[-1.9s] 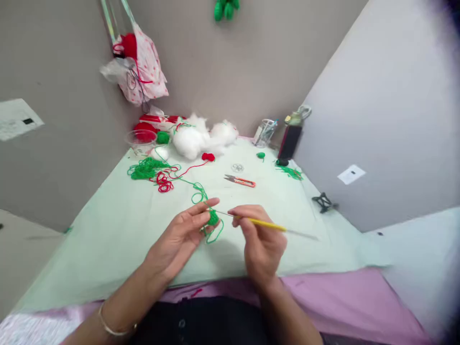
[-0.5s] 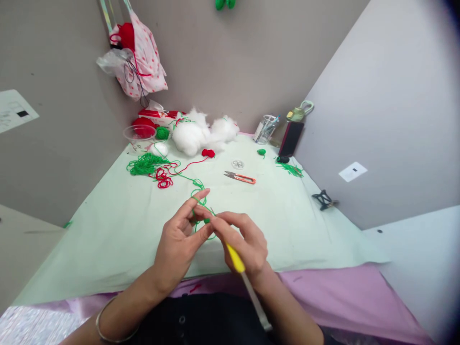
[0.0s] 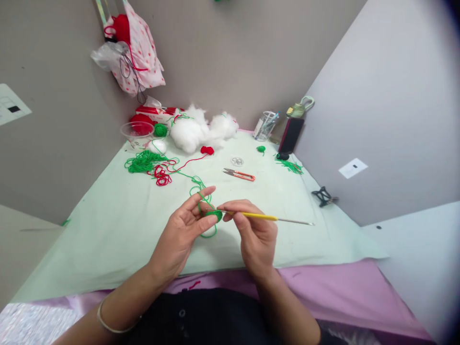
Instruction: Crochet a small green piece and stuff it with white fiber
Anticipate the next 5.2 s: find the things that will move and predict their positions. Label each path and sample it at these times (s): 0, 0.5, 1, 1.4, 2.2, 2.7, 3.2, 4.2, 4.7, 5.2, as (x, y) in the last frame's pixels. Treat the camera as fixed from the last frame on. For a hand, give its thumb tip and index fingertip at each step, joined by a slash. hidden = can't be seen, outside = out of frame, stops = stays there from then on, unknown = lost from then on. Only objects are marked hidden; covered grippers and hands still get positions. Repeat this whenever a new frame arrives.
yellow-handled crochet hook: (263, 217) (258, 208) (260, 199) (234, 255) (265, 201) (268, 211) (273, 209) (264, 227) (237, 250) (258, 203)
left hand: (221, 213)/(214, 188) (219, 209)/(219, 191) (217, 213)/(218, 196) (220, 214)/(215, 189) (217, 213)/(216, 190) (216, 207)/(218, 189) (215, 205)/(219, 194) (216, 207)/(221, 196) (219, 208)/(220, 194) (219, 212)/(220, 195)
right hand: (231, 212)/(222, 208) (240, 206)/(229, 205) (249, 199)/(237, 203) (222, 225)/(212, 217) (252, 203)/(239, 205) (245, 209)/(233, 205) (246, 207)/(237, 203) (234, 216)/(224, 208) (223, 222)/(213, 215) (242, 203)/(231, 204)

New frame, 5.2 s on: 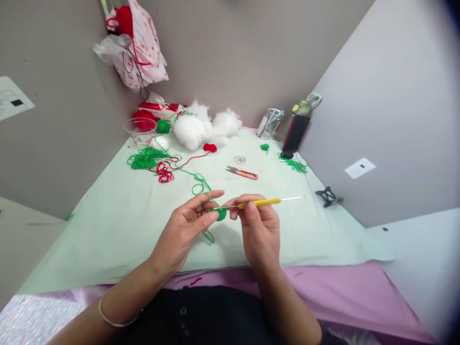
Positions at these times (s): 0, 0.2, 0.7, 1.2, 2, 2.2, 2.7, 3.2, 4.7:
yellow-handled crochet hook: (262, 202) (264, 202) (271, 212) (271, 217) (270, 213) (269, 231) (278, 212) (261, 216) (241, 249)
small green crochet piece: (220, 214) (216, 214) (213, 209) (213, 209) (214, 211) (213, 211) (209, 205) (217, 216) (210, 209)
left hand: (221, 211)/(223, 193) (219, 209)/(220, 193) (216, 205)/(219, 190) (217, 205)/(223, 195) (217, 210)/(218, 191) (216, 211)/(218, 199) (214, 203)/(215, 188) (221, 211)/(221, 189) (222, 207)/(224, 191)
right hand: (245, 202)/(234, 203) (249, 202)/(238, 205) (245, 210)/(234, 206) (242, 210)/(233, 204) (246, 209)/(233, 207) (238, 221)/(227, 212) (252, 207)/(239, 203) (229, 209)/(224, 207) (225, 217)/(214, 213)

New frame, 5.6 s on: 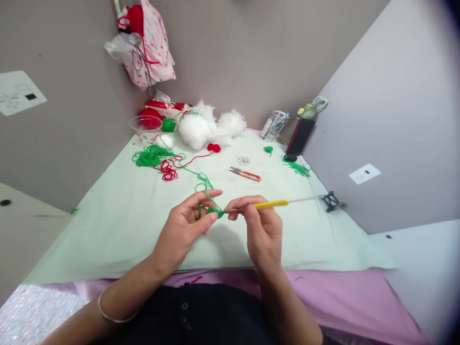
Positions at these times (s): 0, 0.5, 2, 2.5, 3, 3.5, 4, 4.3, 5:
yellow-handled crochet hook: (270, 204) (267, 240) (264, 200) (248, 257) (269, 217) (263, 209) (271, 202) (249, 254) (240, 253)
small green crochet piece: (216, 213) (215, 212) (224, 214) (219, 212) (224, 215) (226, 213) (222, 215) (217, 210) (217, 209)
right hand: (245, 205)/(233, 208) (234, 222)/(222, 220) (252, 198)/(241, 205) (229, 224)/(217, 219) (235, 211)/(226, 206) (240, 204)/(232, 202) (251, 203)/(239, 206) (226, 221)/(214, 215) (226, 219)/(218, 211)

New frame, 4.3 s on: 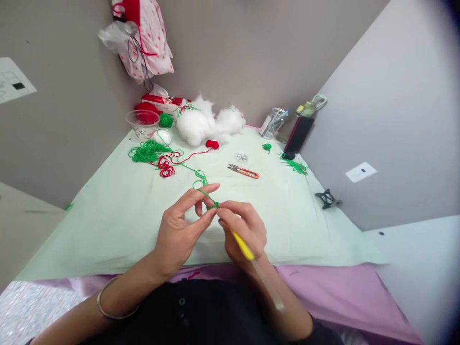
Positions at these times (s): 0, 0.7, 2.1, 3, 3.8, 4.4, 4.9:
yellow-handled crochet hook: (246, 250) (236, 250) (274, 213) (266, 210) (266, 202) (263, 200) (273, 199)
small green crochet piece: (214, 207) (214, 206) (216, 209) (223, 214) (222, 209) (226, 213) (222, 211)
left hand: (218, 207)/(220, 194) (224, 206)/(224, 188) (219, 204)/(222, 187) (227, 208)/(227, 188) (224, 204)/(225, 185) (227, 210)/(227, 186) (226, 209)/(227, 185)
right hand: (224, 218)/(211, 212) (223, 216)/(215, 208) (247, 208)/(236, 205) (238, 207)/(228, 205) (246, 200)/(237, 199) (244, 199)/(239, 198) (253, 200)/(243, 203)

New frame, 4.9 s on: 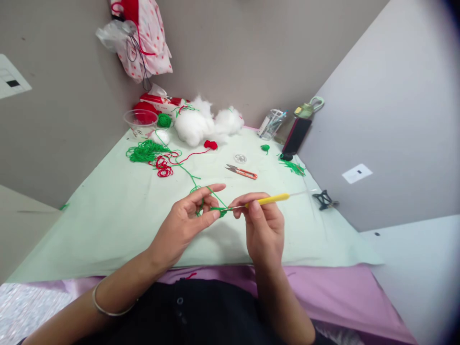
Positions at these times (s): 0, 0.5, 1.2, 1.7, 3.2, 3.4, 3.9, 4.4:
yellow-handled crochet hook: (270, 199) (276, 222) (270, 211) (260, 206) (279, 225) (264, 238) (263, 213) (269, 204)
left hand: (223, 209)/(224, 185) (220, 210)/(224, 199) (228, 210)/(227, 187) (225, 208)/(225, 186) stops
right hand: (251, 200)/(241, 203) (242, 216)/(230, 212) (238, 205)/(229, 201) (240, 203)/(231, 202) (243, 216)/(233, 210) (231, 219)/(222, 214) (238, 206)/(228, 205) (247, 203)/(236, 202)

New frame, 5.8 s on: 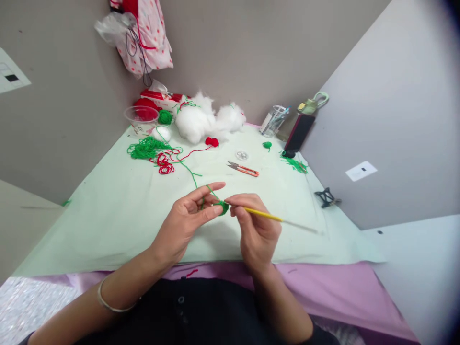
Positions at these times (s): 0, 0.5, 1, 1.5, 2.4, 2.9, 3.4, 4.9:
yellow-handled crochet hook: (267, 216) (267, 220) (264, 212) (271, 201) (268, 201) (243, 256) (246, 246) (269, 214)
left hand: (226, 205)/(225, 183) (224, 208)/(233, 190) (228, 214)/(233, 193) (223, 209)/(225, 189) (225, 208)/(225, 183) (226, 207)/(223, 183) (230, 207)/(228, 186) (231, 207)/(229, 185)
right hand: (234, 207)/(225, 202) (237, 210)/(228, 205) (239, 205)/(230, 203) (252, 202)/(240, 202) (252, 199)/(241, 201) (228, 221)/(220, 212) (229, 217)/(221, 209) (238, 208)/(230, 202)

